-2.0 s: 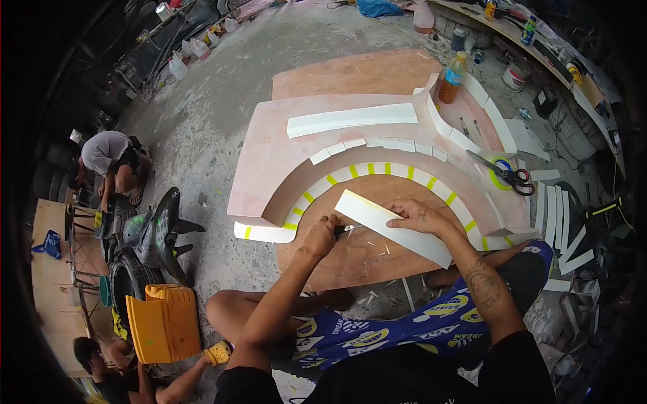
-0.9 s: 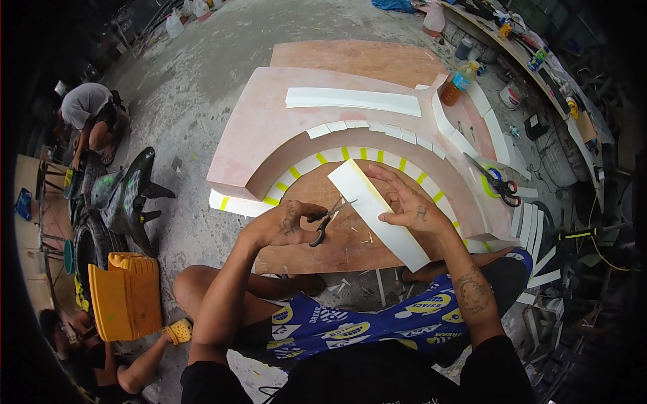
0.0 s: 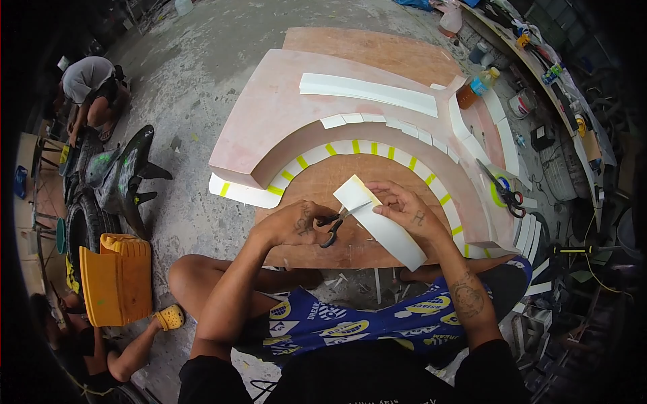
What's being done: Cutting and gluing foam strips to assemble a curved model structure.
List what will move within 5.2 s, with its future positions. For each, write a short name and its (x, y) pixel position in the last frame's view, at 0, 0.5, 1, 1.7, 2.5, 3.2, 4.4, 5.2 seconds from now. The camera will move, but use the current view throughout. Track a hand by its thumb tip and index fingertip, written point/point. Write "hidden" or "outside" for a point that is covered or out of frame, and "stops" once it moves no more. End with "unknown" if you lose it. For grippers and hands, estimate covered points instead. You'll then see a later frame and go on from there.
small black and yellow scissors: (338, 221) (336, 225) (334, 229) (332, 225) (303, 216) hidden (300, 214) (300, 214)
long white foam strip: (381, 223) (380, 235) (382, 236) (384, 239) (395, 231) (367, 206) stops
small white foam square: hidden hidden hidden hidden (351, 175) (343, 221) (354, 271) (356, 271)
left hand: (328, 242)/(334, 215) (319, 242)/(334, 219) (322, 241)/(333, 225) (313, 235)/(332, 222) (303, 225)/(299, 214) (341, 212)/(341, 204) (350, 269)/(354, 264) (350, 272)/(353, 266)
right hand: (377, 213)/(369, 184) (375, 221)/(364, 193) (376, 225)/(365, 197) (380, 224)/(367, 195) (376, 190)/(359, 169) (344, 219)/(349, 208) (355, 269)/(349, 268) (362, 272)/(363, 264)

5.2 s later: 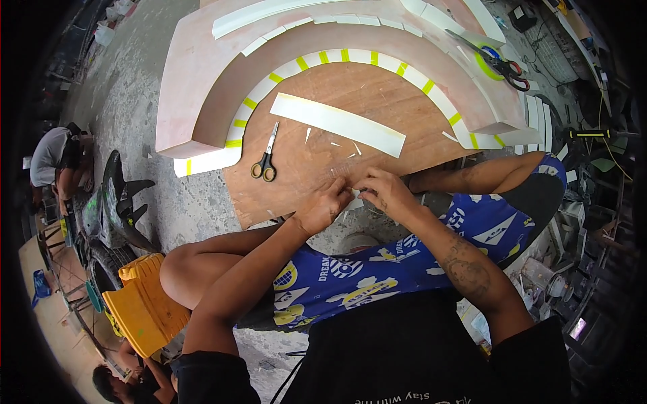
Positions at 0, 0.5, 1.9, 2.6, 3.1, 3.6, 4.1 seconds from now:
small white foam square: (355, 198) (353, 194) hidden hidden hidden (358, 187) (351, 172)
left hand: (349, 202)/(350, 193) (344, 203)/(350, 192) (346, 202)/(353, 187) (344, 204)/(349, 191) (349, 198)/(350, 187) (351, 187)/(352, 173) (346, 168)/(343, 160)
right hand: (362, 198)/(360, 188) (361, 193)/(363, 189) (369, 194)/(368, 189) (369, 194)/(368, 189) (368, 192)/(366, 187) (369, 185)/(368, 176) (362, 169)/(358, 157)

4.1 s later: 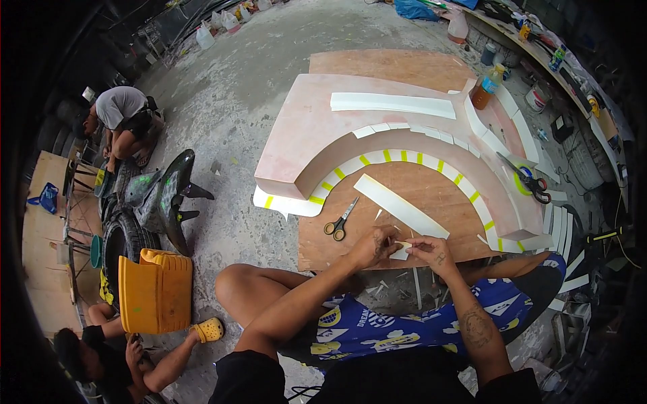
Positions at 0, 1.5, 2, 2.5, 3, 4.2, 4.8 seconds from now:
small white foam square: (400, 250) (396, 223) (390, 189) (376, 171) (359, 156) stops
left hand: (398, 246)/(398, 240) (390, 222)/(389, 217) (375, 185)/(376, 172) (366, 169)/(368, 161) (353, 158)/(352, 152) stops
right hand: (410, 250)/(409, 240) (400, 223)/(397, 214) (397, 181)/(394, 175) (377, 162)/(374, 156) (365, 152)/(365, 152) (362, 150)/(360, 150) (362, 149)/(361, 148)

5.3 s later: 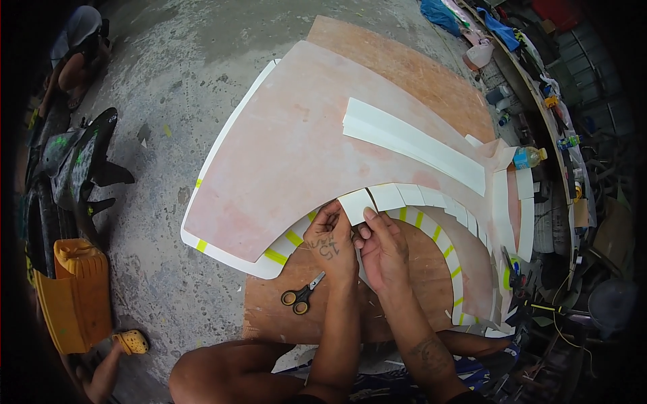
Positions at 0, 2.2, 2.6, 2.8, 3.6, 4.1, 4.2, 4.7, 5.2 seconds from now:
left hand: (347, 204)/(346, 201) (346, 201)/(346, 199) (347, 199)/(348, 197) (346, 200)/(347, 198) (348, 205)/(342, 189) (339, 203)/(340, 190) (338, 202)/(340, 190) (338, 201)/(338, 189) (337, 207)/(335, 197)

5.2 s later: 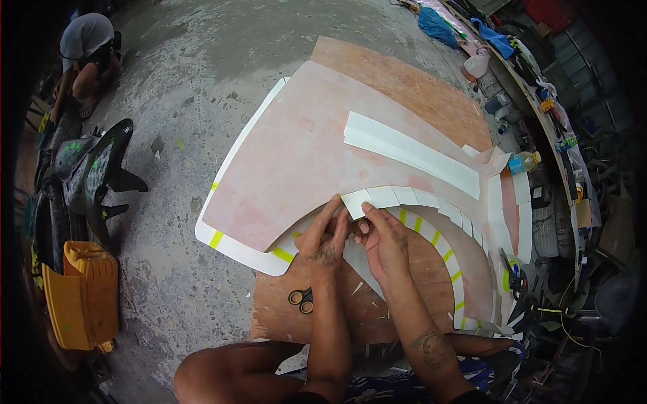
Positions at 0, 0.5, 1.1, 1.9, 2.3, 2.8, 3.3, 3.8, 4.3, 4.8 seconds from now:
left hand: (338, 211)/(336, 202) (352, 207)/(355, 208) (352, 199)/(359, 203) (344, 199)/(352, 207) (343, 200)/(352, 208) (350, 194)/(364, 202) (341, 201)/(356, 205) (352, 201)/(356, 209) (346, 198)/(353, 212) (337, 201)/(342, 220)
right hand: (369, 205)/(365, 205) (390, 207)/(384, 195) (386, 208)/(354, 186) (369, 218)/(351, 192) (372, 223)/(357, 189) (381, 217)/(371, 185) (381, 213)/(365, 184) (379, 212)/(362, 183) (378, 212)/(364, 183) (372, 209)/(360, 180)

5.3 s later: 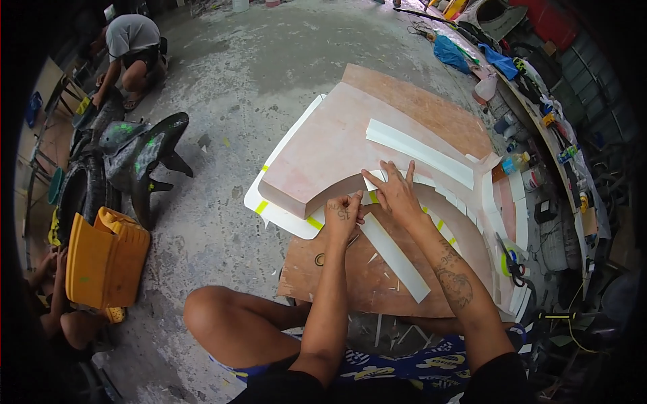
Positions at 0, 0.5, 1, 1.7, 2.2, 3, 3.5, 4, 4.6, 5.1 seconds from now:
small black and yellow scissors: (326, 257) (336, 255) (340, 254) (386, 231) (400, 198) (401, 192) stops
left hand: (363, 192)/(361, 209) (328, 252)/(326, 248) (325, 255)/(324, 252) (383, 243)/(373, 242) (409, 203)/(394, 215) (406, 192)/(400, 208) (405, 192)/(399, 208) stops
right hand: (381, 191)/(365, 170) (386, 194)/(386, 177) (384, 169)/(383, 172) (378, 170)/(380, 171) (382, 165)/(380, 172) stops

